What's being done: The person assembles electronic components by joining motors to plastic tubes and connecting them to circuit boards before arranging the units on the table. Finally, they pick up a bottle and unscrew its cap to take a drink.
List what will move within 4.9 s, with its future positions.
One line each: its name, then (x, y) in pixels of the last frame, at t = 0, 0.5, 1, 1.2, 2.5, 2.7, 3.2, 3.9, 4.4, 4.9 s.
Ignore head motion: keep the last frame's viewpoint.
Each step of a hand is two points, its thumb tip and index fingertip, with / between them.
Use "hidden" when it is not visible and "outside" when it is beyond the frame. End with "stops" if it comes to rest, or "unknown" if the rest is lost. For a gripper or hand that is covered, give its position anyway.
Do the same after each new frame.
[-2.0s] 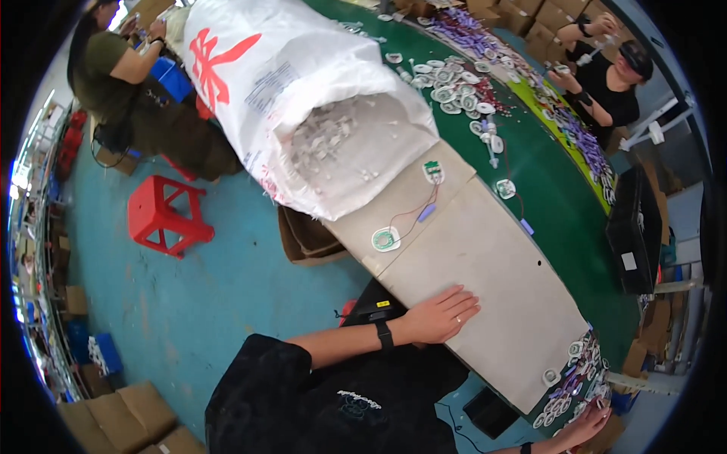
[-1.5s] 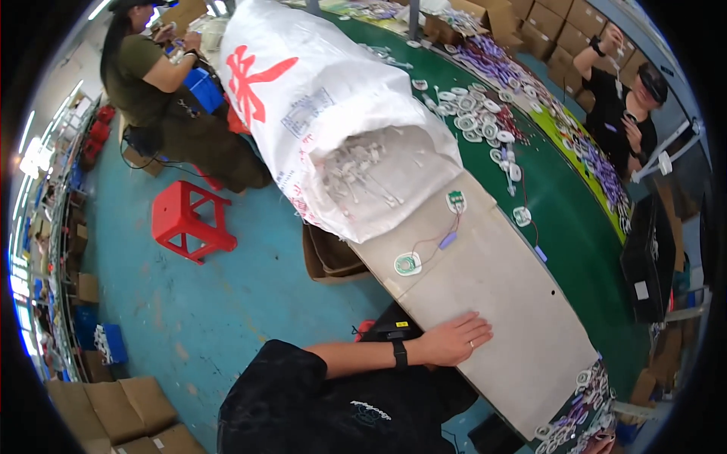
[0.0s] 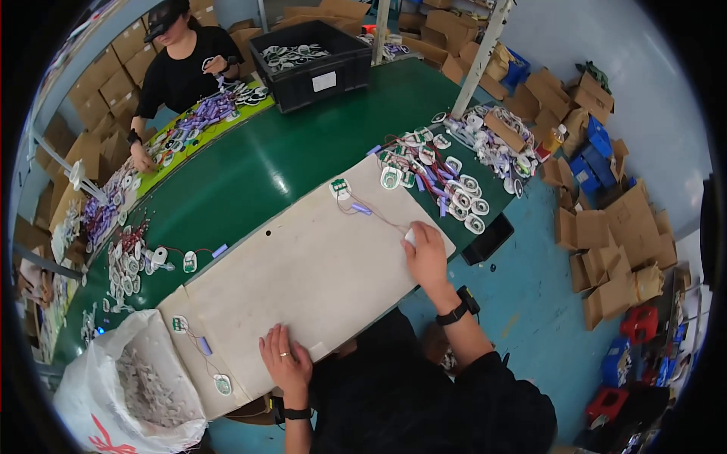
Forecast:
wired circuit board assembly with purple battery: (369, 211) (372, 207) (358, 217) (365, 216) (354, 234) stops
wired circuit board assembly with purple battery: (394, 177) (394, 177) (394, 177) (394, 177) (394, 177) (391, 177) (381, 185) (388, 210) (388, 213) (397, 231)
right hand: (404, 244)/(412, 225) (356, 216)/(353, 203) (356, 231)/(358, 217) (389, 236)/(399, 216) (423, 177)/(418, 160) (401, 189)/(387, 174) (381, 200)/(372, 194) (397, 243)/(387, 232) (382, 212)/(383, 208) (406, 213)/(413, 209)

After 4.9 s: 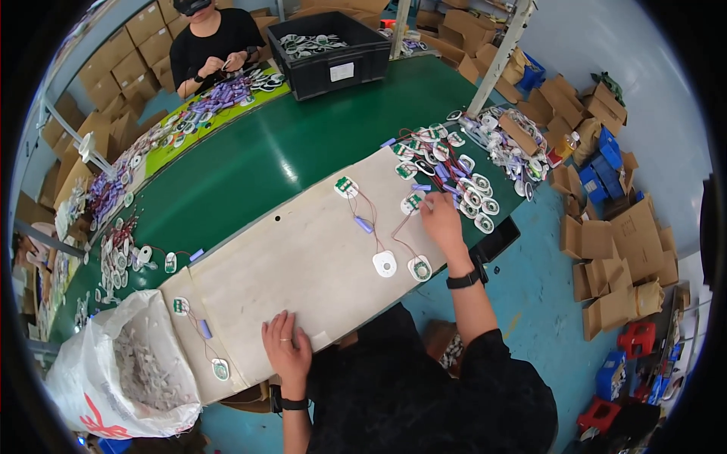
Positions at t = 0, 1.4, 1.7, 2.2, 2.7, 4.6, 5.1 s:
wired circuit board assembly with purple battery: (365, 225) (292, 287) (253, 324) (242, 305) (253, 303) (233, 316) (234, 318)
wired circuit board assembly with purple battery: (407, 225) (376, 285) (274, 349) (258, 366) (305, 340) (263, 298) (265, 292)
left hand: (295, 331)/(290, 315) (280, 286)/(268, 263) (244, 318)/(233, 299) (222, 292)/(214, 282) (242, 295)/(221, 285) (265, 340)/(253, 331) (267, 339)/(253, 331)
right hand: (417, 207)/(423, 204) (390, 269)/(377, 252) (291, 335)/(270, 321) (287, 354)/(265, 342) (345, 317)/(327, 292) (240, 265)/(239, 255) (241, 260)/(239, 246)

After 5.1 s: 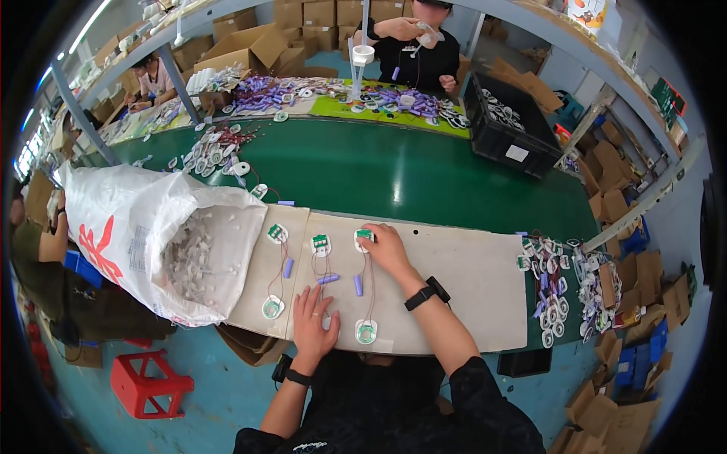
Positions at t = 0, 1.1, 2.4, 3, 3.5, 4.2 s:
left hand: (334, 314)/(330, 300) (364, 337)/(364, 321) (349, 332)/(349, 316) (351, 330)/(348, 310) (353, 326)/(347, 314) (352, 320)/(342, 311)
right hand: (360, 240)/(364, 228) (375, 248)/(381, 232) (377, 252)/(375, 239) (410, 273)/(409, 263) stops

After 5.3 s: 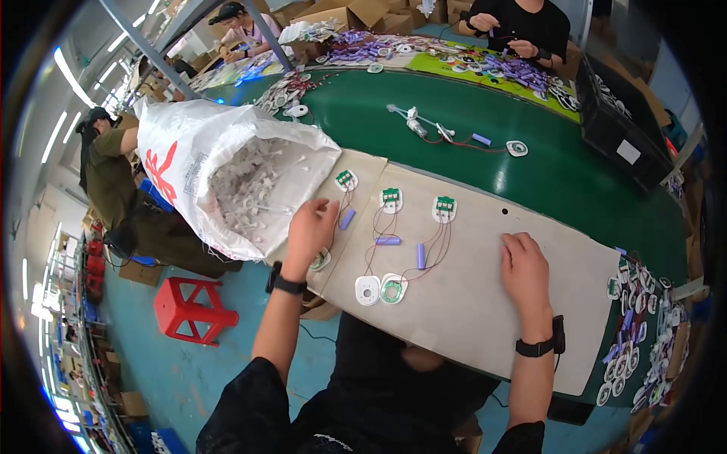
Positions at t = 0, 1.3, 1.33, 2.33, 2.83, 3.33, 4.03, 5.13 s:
wired circuit board assembly with purple battery: (383, 241) (392, 212) (358, 225) stops
wired circuit board assembly with purple battery: (424, 253) (424, 253) (424, 253) (414, 222) (392, 240) stops
wired circuit board assembly with purple battery: hidden hidden hidden hidden hidden (612, 290) (609, 302) (675, 284)
left hand: (336, 205)/(326, 203) (392, 227)/(380, 196) (406, 249)/(396, 211) (462, 251)/(441, 208) (539, 235)/(544, 201) (519, 247)/(534, 235) (523, 255)/(536, 245) (525, 258)/(535, 251)
right hand: (506, 251)/(506, 240) (507, 253)/(505, 242) (507, 253)/(506, 243) (504, 254)/(502, 245) (533, 246)/(535, 237) (611, 283)/(616, 261) (607, 312)/(611, 288) unknown

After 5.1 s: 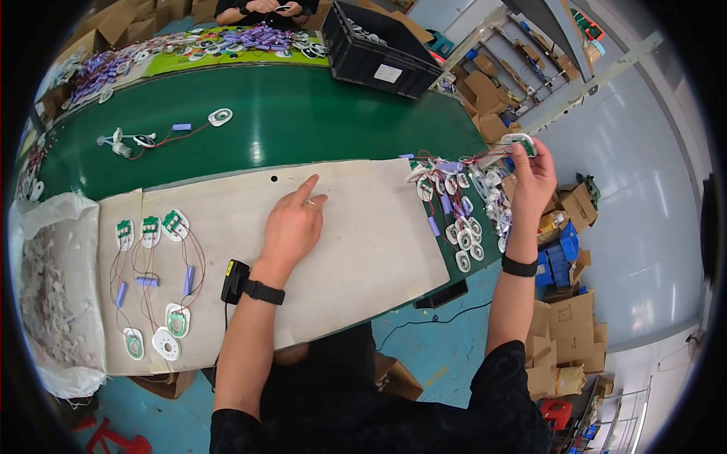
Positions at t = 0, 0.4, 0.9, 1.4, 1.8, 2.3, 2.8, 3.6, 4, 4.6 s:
wired circuit board assembly with purple battery: (483, 157) (431, 212) (234, 251) (220, 245) (219, 254) (209, 269) (207, 263) stops
left hand: (315, 210)/(321, 199) (300, 209)/(346, 223) (244, 326)/(235, 308) (234, 328)/(206, 302) (230, 338)/(198, 316) (225, 340)/(188, 318) (338, 174)/(336, 148) (304, 186)/(305, 178) (298, 183)/(305, 177) (296, 181)/(302, 177)
right hand: (512, 147)/(520, 135) (472, 165)/(478, 135) (213, 210)/(214, 199) (211, 195)/(216, 179) (238, 250)/(235, 244) (238, 263)/(229, 261) (331, 152)/(323, 155) (289, 190)/(280, 204) (283, 191)/(280, 207) (287, 185)/(283, 206)

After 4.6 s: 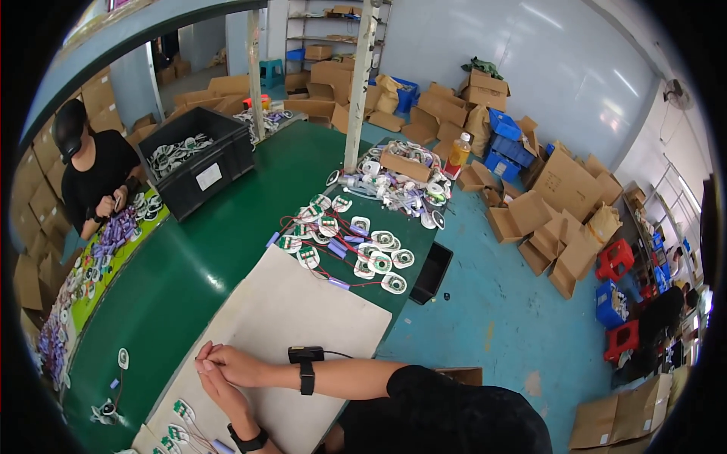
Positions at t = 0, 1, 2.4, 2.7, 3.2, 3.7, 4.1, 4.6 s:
bottle of yellow drink with white cap: hidden hidden (145, 4) (226, 331) (233, 346) (236, 338) (236, 343) (235, 347)
left hand: (201, 361)/(208, 344) (214, 357)/(220, 346) (217, 354)/(209, 340) (205, 361)/(186, 340) (246, 363)/(203, 337) (250, 357)/(223, 344) (247, 359)/(223, 353) (244, 362)/(220, 350)
right hand: (200, 367)/(215, 376) (214, 359)/(216, 369) unknown

